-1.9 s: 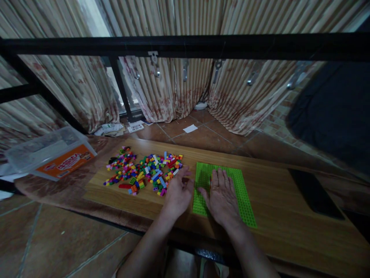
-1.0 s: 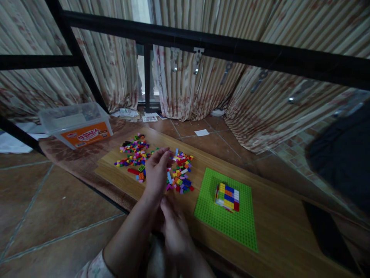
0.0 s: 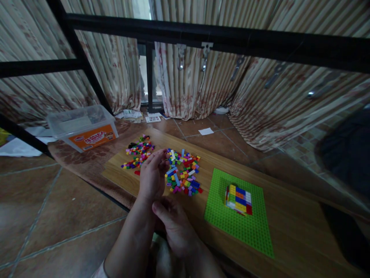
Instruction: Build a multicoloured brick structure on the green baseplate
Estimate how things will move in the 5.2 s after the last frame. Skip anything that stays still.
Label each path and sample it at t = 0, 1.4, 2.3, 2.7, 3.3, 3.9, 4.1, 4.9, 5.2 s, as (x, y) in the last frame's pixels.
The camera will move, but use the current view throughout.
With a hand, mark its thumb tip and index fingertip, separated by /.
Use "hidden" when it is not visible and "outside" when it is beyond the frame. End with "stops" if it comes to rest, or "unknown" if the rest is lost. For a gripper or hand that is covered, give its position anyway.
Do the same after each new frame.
small red brick: (200, 191) (201, 190) (248, 181) (249, 186) (244, 185) (239, 190) (239, 190) (243, 192) (243, 192)
left hand: (166, 152)/(166, 152) (174, 160)/(173, 162) (183, 165)/(181, 166) (184, 165)/(183, 167) (185, 166)/(184, 166) (185, 166)/(183, 167) (185, 167)/(183, 168) (184, 166)/(182, 168) (181, 165)/(179, 165)
right hand: (154, 206)/(152, 207) (202, 193)/(199, 188) (249, 182)/(247, 178) (250, 187)/(248, 183) (245, 186)/(243, 183) (238, 189)/(237, 186) (238, 189)/(236, 186) (251, 186)/(250, 182) (271, 184)/(264, 185)

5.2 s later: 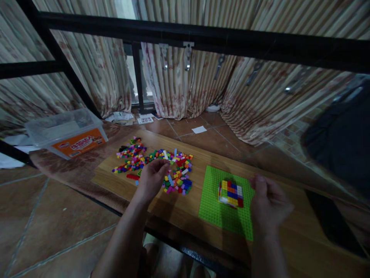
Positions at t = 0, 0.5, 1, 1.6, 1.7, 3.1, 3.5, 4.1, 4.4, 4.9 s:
small red brick: hidden hidden hidden hidden hidden (178, 190) (220, 174) (234, 183) (231, 184) (230, 185)
left hand: (172, 165)/(171, 165) (162, 161)/(162, 160) (163, 163)/(163, 163) (163, 163)/(164, 164) (164, 163)/(164, 164) (163, 166)/(164, 167) (165, 166)/(166, 166) (170, 167)/(170, 167) stops
right hand: (258, 178)/(252, 179) (189, 190)/(185, 186) (190, 192)/(187, 188) (185, 192)/(182, 190) (183, 190)/(182, 190) (180, 193)/(176, 191) (218, 179)/(219, 175) (232, 185)/(232, 182) (231, 187)/(229, 182) (239, 182)/(234, 181)

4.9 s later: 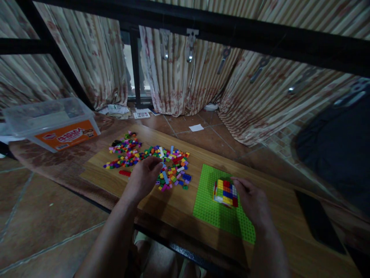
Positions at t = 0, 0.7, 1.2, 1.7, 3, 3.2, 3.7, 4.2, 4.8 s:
small light purple brick: hidden hidden hidden hidden (180, 184) (180, 184) (186, 183) (210, 177) hidden
right hand: (234, 181)/(229, 180) (228, 181)/(225, 182) (241, 178)/(236, 178) (199, 184)/(196, 183) (192, 185)/(185, 182) (190, 186)/(180, 180) (189, 185)/(183, 182) (211, 179)/(209, 177) (223, 183)/(223, 181)

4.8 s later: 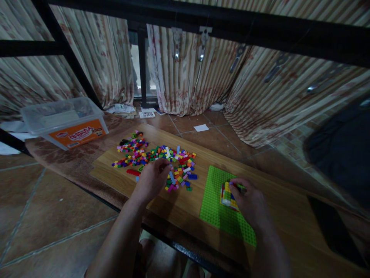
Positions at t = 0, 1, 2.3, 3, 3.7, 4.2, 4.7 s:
small light purple brick: hidden hidden (190, 181) (228, 182) stops
left hand: (171, 167)/(172, 167) (170, 167)/(171, 168) (170, 167)/(171, 169) (171, 168)/(172, 168) (172, 168)/(172, 167) (224, 202)/(224, 183) (224, 207)/(230, 182)
right hand: (232, 185)/(231, 184) (236, 179)/(233, 176) (191, 183)/(187, 180) (230, 184)/(228, 181) (231, 185)/(229, 183) (232, 185)/(228, 182) (234, 185)/(228, 181)

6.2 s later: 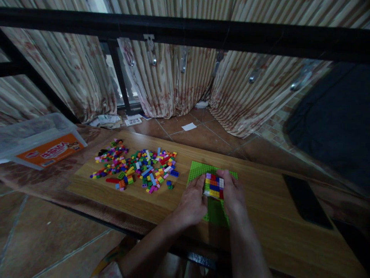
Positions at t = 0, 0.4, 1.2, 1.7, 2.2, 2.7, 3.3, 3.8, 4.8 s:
small blue brick: (169, 183) (169, 183) (169, 183) (167, 181) (165, 180) (201, 169) (218, 174) (205, 182) (204, 181)
left hand: (205, 198)/(207, 176) (201, 200)/(204, 179) (159, 164)/(160, 160) (138, 163)/(138, 157) (137, 163)/(138, 158) (143, 164)/(144, 159) (151, 165)/(152, 161) (150, 166)/(152, 161) (202, 212)/(204, 181)
right hand: (224, 170)/(216, 173) (227, 172)/(217, 173) (178, 184)/(174, 182) (167, 185)/(167, 181) (166, 180)/(164, 180) (201, 169)/(203, 165) (216, 176)/(217, 172) (205, 183)/(204, 179) (209, 183)/(208, 178)

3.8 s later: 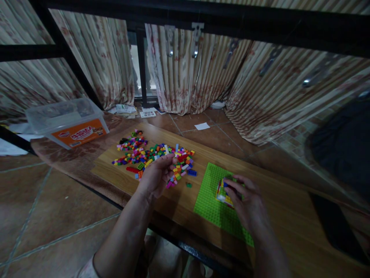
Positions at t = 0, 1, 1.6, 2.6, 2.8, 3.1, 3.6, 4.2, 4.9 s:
left hand: (172, 160)/(174, 156) (220, 216)/(224, 184) (222, 218)/(227, 184) (222, 218)/(226, 186) (221, 216)/(225, 186) (215, 208)/(222, 196) (190, 186)/(196, 186) (182, 183)/(188, 186) (184, 181)/(191, 182)
right hand: (227, 187)/(223, 182) (231, 187)/(229, 182) (229, 188)/(227, 186) (227, 188)/(226, 187) (228, 188)/(226, 187) (227, 182)/(225, 179) (199, 173)/(193, 169) (194, 168)/(189, 165) (197, 169)/(194, 165)

